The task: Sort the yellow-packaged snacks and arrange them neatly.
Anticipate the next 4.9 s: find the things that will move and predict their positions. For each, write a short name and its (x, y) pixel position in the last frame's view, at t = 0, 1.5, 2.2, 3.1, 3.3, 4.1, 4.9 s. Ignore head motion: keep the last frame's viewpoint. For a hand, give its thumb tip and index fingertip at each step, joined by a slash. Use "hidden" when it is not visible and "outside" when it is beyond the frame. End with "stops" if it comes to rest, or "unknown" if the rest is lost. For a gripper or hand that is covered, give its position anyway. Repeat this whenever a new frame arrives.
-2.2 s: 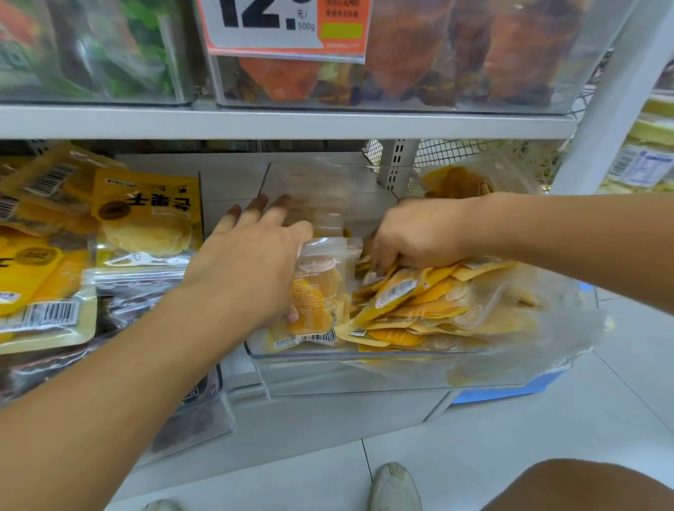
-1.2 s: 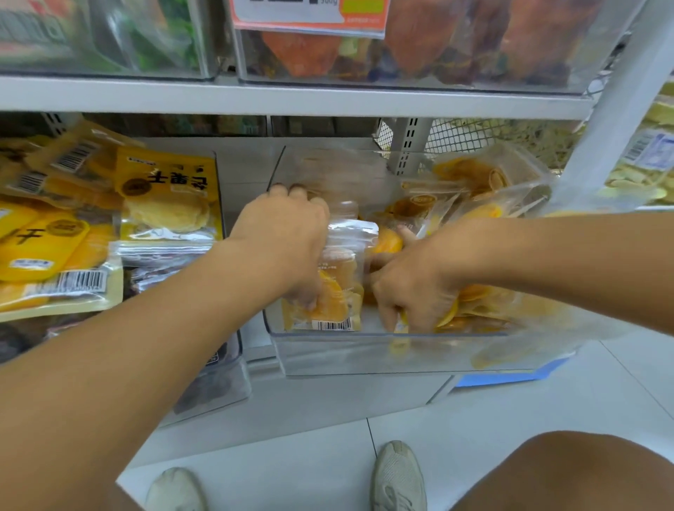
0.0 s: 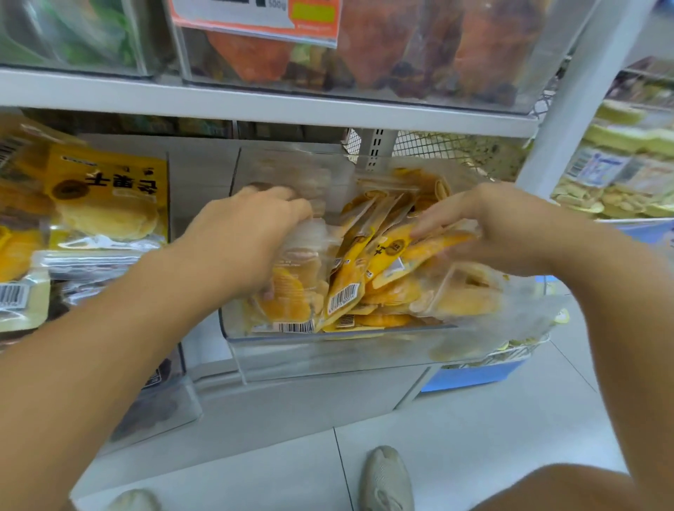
yellow dried mango pouch: (416, 253) (271, 308) (279, 335) hidden hidden hidden hidden
yellow dried mango pouch: hidden hidden (318, 288) (282, 317) (284, 317) (294, 309) (283, 316)
pair of yellow dried mango pouches: hidden hidden hidden hidden hidden (372, 292) (358, 225)
left hand: (271, 299)/(310, 210) (301, 298)/(293, 222) (284, 288)/(279, 241) (283, 279)/(301, 261) (300, 295)/(305, 246) (298, 278)/(311, 206) (295, 279)/(307, 213)
right hand: (436, 264)/(409, 239) (300, 261)/(298, 256) (302, 271)/(305, 271) (267, 287)/(272, 293) (279, 278)/(274, 273) (370, 299)/(347, 278) (424, 163)/(410, 159)

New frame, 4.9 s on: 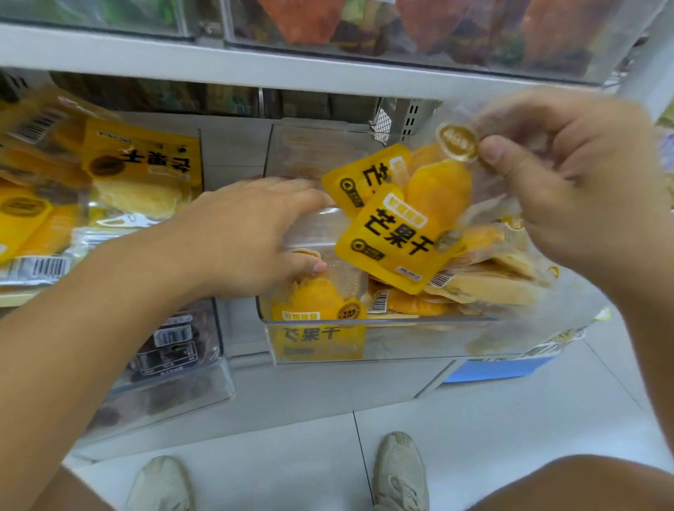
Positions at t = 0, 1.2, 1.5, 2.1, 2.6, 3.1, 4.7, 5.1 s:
pair of yellow dried mango pouches: (411, 205) (311, 293) (328, 284) (328, 294) (326, 291) (321, 309) stops
left hand: (333, 262)/(344, 193) (329, 312)/(346, 199) (350, 330)/(331, 184) (352, 314)/(336, 182) (384, 312)/(338, 172) (382, 213)/(362, 201) (379, 195)/(372, 193) (379, 200)/(374, 180)
right hand: (484, 139)/(471, 132) (306, 284)/(315, 282) (298, 289)/(296, 259) (343, 243)/(325, 246) (373, 202)/(357, 205) (373, 215)/(371, 167) (403, 173)/(383, 166) (397, 150)/(395, 146)

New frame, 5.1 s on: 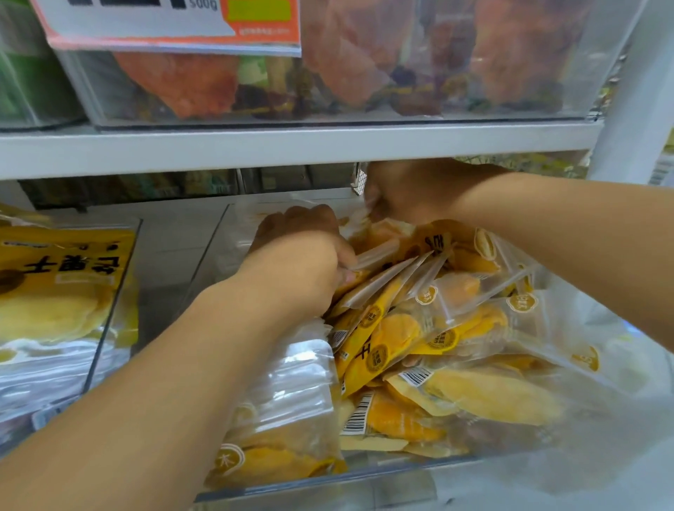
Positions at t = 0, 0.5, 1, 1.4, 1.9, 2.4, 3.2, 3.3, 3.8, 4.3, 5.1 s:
yellow dried mango pouch: (379, 232) (359, 238) (354, 266) (361, 245) (355, 239) (351, 245) (349, 244) (347, 245) (345, 254) hidden hidden
yellow dried mango pouch: hidden hidden hidden hidden hidden hidden (373, 288) (373, 288) (377, 285) (386, 266) (374, 270)
left hand: (353, 272)/(346, 249) (355, 263)/(359, 256) (356, 270)/(339, 262) (344, 266)/(317, 194) (343, 273)/(323, 197) (347, 275)/(314, 236) (347, 274)/(309, 245) (347, 275)/(300, 250) (339, 271)/(293, 211) (372, 264)/(353, 253) (365, 278)/(350, 239)
right hand: (370, 213)/(367, 209) (344, 229)/(385, 238) (342, 269)/(365, 270) (358, 227)/(355, 232) (368, 214)/(366, 217) (341, 240)/(389, 170) (352, 239)/(342, 220) (355, 237)/(338, 207) (383, 298)/(367, 278) (397, 228)/(404, 239) (390, 254)/(382, 248)

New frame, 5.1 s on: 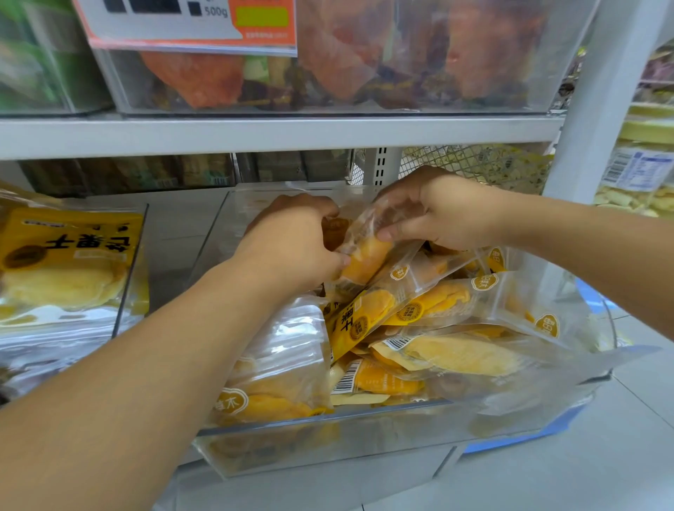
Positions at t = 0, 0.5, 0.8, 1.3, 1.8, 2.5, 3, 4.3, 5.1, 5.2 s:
yellow dried mango pouch: (364, 253) (380, 228) (370, 223) (361, 236) (352, 234) (346, 246) (343, 249) (359, 261) (373, 244) (373, 244)
yellow dried mango pouch: hidden hidden hidden hidden hidden hidden hidden (371, 340) (374, 302) (375, 297)
left hand: (355, 258)/(342, 223) (356, 273)/(341, 277) (357, 278)/(337, 259) (350, 265)/(324, 266) (351, 262)/(323, 239) (340, 241)/(311, 204) (326, 238)/(311, 201) (335, 262)/(354, 258) (393, 363)/(378, 254) (396, 364)/(380, 257)
right hand: (378, 236)/(371, 231) (434, 198)/(427, 197) (418, 194)/(398, 189) (367, 234)/(366, 225) (354, 232)/(387, 225) (359, 260)/(374, 228) (367, 270)/(374, 266) (395, 309)/(439, 306) (422, 319)/(391, 314) (408, 302)/(386, 307)

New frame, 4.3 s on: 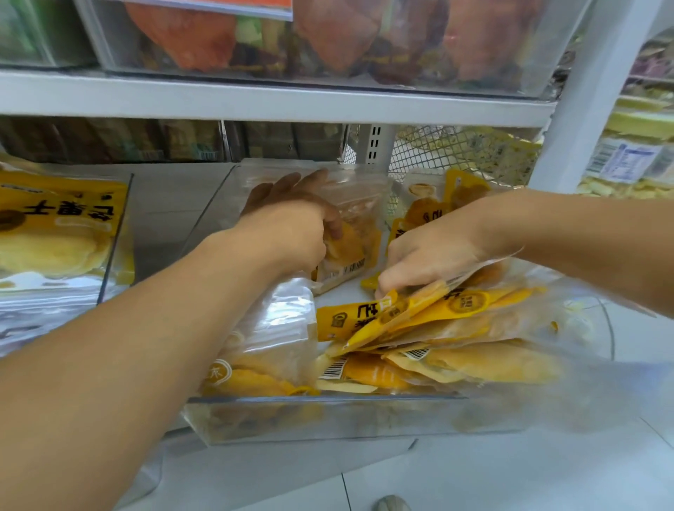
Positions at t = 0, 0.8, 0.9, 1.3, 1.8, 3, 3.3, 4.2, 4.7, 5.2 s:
yellow dried mango pouch: (348, 240) (362, 223) (362, 223) hidden hidden hidden hidden hidden hidden hidden
yellow dried mango pouch: (356, 316) (361, 280) (361, 275) (364, 256) (374, 247) (341, 251) (338, 258) hidden hidden hidden
yellow dried mango pouch: hidden (373, 297) (372, 292) (426, 254) (426, 254) (350, 279) (356, 275) (381, 244) (367, 259) (351, 264)
left hand: (324, 240)/(342, 237) (376, 337)/(366, 234) (379, 337)/(368, 237) (355, 273)/(354, 259) (319, 256)/(335, 261) (343, 235)/(339, 203) (312, 229)/(334, 231) (350, 265)/(330, 253) (342, 289)/(357, 243) (370, 272)/(356, 258)
right hand: (381, 288)/(423, 285) (406, 297)/(376, 292) (393, 280)/(372, 285) (392, 226)/(384, 270) (410, 248)/(385, 247) (376, 313)/(384, 289) (374, 276)/(348, 239) (411, 194)/(402, 197) (388, 236)/(389, 241) (364, 253)/(365, 261)

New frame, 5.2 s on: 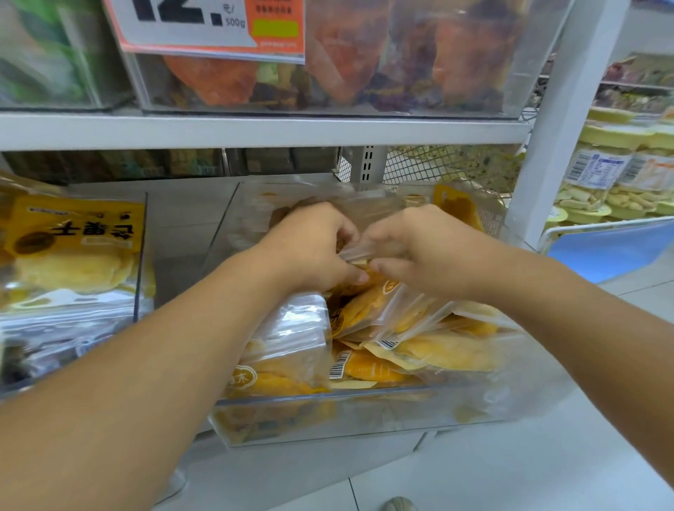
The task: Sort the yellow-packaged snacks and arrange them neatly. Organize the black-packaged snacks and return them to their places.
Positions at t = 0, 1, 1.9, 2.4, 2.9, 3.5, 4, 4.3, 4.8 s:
yellow dried mango pouch: (356, 272) (365, 260) (358, 276) (348, 280) hidden hidden hidden hidden hidden
yellow dried mango pouches: hidden hidden (436, 251) (427, 257) (359, 286) (366, 278) (363, 280) (362, 286) (368, 288)
black and pink snack packet: hidden hidden hidden hidden hidden hidden (442, 281) (451, 277) (450, 233)
left hand: (373, 278)/(359, 266) (357, 259)/(371, 217) (359, 271)/(362, 258) (355, 249)/(346, 251) (365, 183)/(357, 243) (371, 273)/(357, 240) (365, 268)/(405, 202) (366, 271)/(409, 222) (378, 285)/(398, 239)
right hand: (367, 261)/(368, 268) (406, 272)/(416, 267) (441, 202)/(431, 213) (455, 217)/(449, 226) (338, 265)/(352, 261) (396, 289)/(396, 286) (383, 301)/(395, 288) (400, 295)/(413, 285) (461, 242)/(435, 217)

